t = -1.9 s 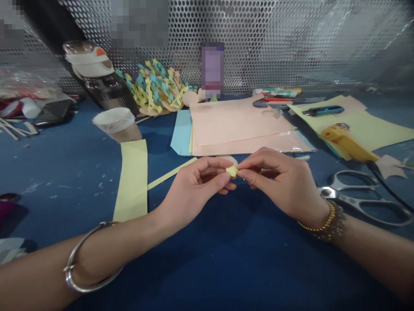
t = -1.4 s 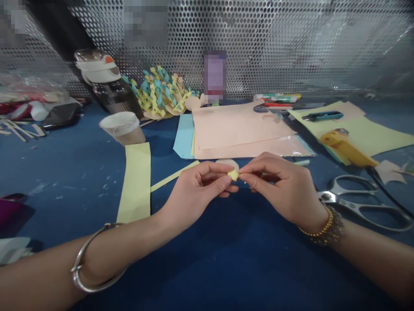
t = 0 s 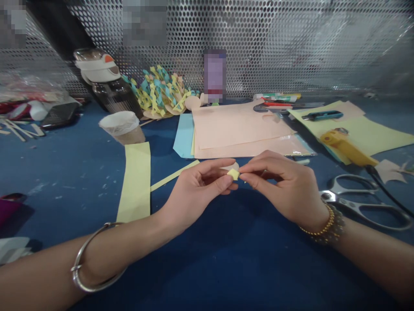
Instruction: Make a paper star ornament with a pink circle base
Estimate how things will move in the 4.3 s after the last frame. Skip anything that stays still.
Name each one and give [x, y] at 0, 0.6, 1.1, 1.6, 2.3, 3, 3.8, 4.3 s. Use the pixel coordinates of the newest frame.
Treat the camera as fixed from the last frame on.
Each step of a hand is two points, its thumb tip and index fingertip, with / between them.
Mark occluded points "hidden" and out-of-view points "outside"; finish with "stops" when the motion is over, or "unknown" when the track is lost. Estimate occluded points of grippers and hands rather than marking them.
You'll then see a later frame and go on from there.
left hand: [235, 177]/[235, 164] [237, 178]/[236, 174] [235, 177]/[235, 165] [235, 176]/[238, 172] [239, 180]/[240, 173] [237, 181]/[236, 172] stops

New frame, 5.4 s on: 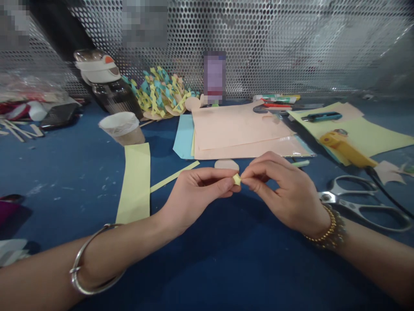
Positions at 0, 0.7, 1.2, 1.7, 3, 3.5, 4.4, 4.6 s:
left hand: [237, 179]/[237, 174] [239, 182]/[240, 175] [237, 178]/[237, 169] [238, 182]/[236, 177] [225, 182]/[234, 182] [236, 185]/[234, 178] [235, 182]/[235, 174] [236, 183]/[236, 174]
right hand: [246, 175]/[243, 181] [248, 178]/[243, 180] [248, 174]/[241, 171] [245, 179]/[242, 179] [248, 179]/[243, 181] [247, 181]/[243, 183] [247, 177]/[241, 177] [247, 177]/[243, 178]

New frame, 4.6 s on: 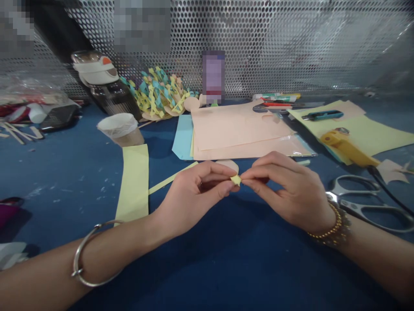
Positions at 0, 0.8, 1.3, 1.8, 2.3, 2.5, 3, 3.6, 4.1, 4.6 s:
left hand: [235, 184]/[235, 175] [230, 181]/[233, 180] [228, 179]/[232, 181] [227, 180]/[232, 180] [225, 179]/[232, 182] [224, 180]/[232, 180] [223, 180]/[232, 178] [221, 184]/[229, 185] [221, 184]/[229, 186] [229, 187]/[228, 184]
right hand: [246, 178]/[242, 179] [246, 179]/[242, 183] [245, 179]/[240, 183] [245, 178]/[240, 182] [245, 179]/[238, 182] [244, 180]/[239, 183] [246, 180]/[240, 183] [247, 182]/[242, 186] [249, 185]/[242, 189] [249, 181]/[244, 184]

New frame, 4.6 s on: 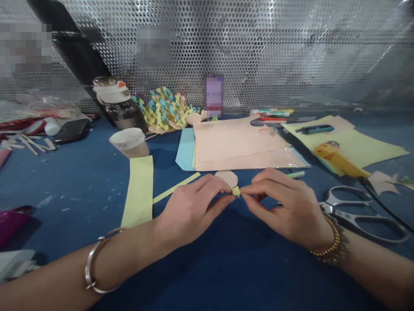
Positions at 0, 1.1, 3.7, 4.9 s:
small yellow paper star: [236, 192] [235, 194] [239, 200] [237, 194]
right hand: [247, 191]/[243, 194] [245, 193]/[237, 193] [261, 181]/[254, 195] [245, 193]/[241, 197]

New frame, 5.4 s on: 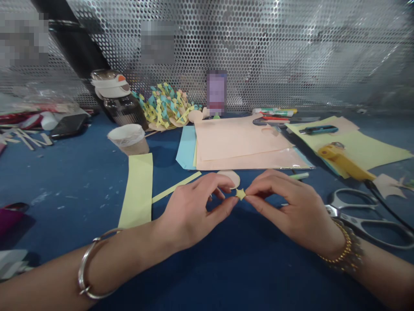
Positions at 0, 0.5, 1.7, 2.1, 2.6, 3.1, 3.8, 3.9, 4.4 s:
left hand: [230, 199]/[233, 189] [230, 200]/[233, 199] [230, 199]/[231, 200] [236, 204]/[229, 197] [232, 201]/[233, 194] [230, 198]/[231, 199] [231, 198]/[230, 196] [230, 197]/[230, 197] [229, 199]/[231, 200]

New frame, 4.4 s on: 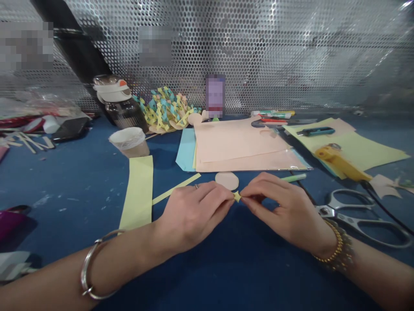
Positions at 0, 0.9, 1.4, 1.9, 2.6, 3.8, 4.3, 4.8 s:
small yellow paper star: [237, 197] [235, 197] [271, 160] [264, 174] hidden hidden hidden hidden
pink paper circle: [227, 181] [227, 181] [227, 181] [227, 181] [231, 180] hidden [234, 203] [234, 203]
thin yellow paper stick: hidden hidden [257, 186] [257, 186] [253, 190] [258, 190] [255, 194] [258, 195]
narrow yellow paper strip: [176, 187] [176, 187] [176, 187] [176, 187] [176, 187] [176, 187] [176, 187] [188, 186]
left hand: [228, 200]/[229, 202] [236, 200]/[236, 203] [207, 167]/[214, 169] [171, 119]/[183, 128] [231, 196]/[240, 189] unknown
right hand: [247, 197]/[244, 202] [249, 199]/[244, 200] [272, 167]/[266, 158] [270, 168]/[263, 167] [262, 189]/[253, 187] [269, 182]/[258, 181] [264, 191]/[254, 191] [268, 193]/[252, 195]

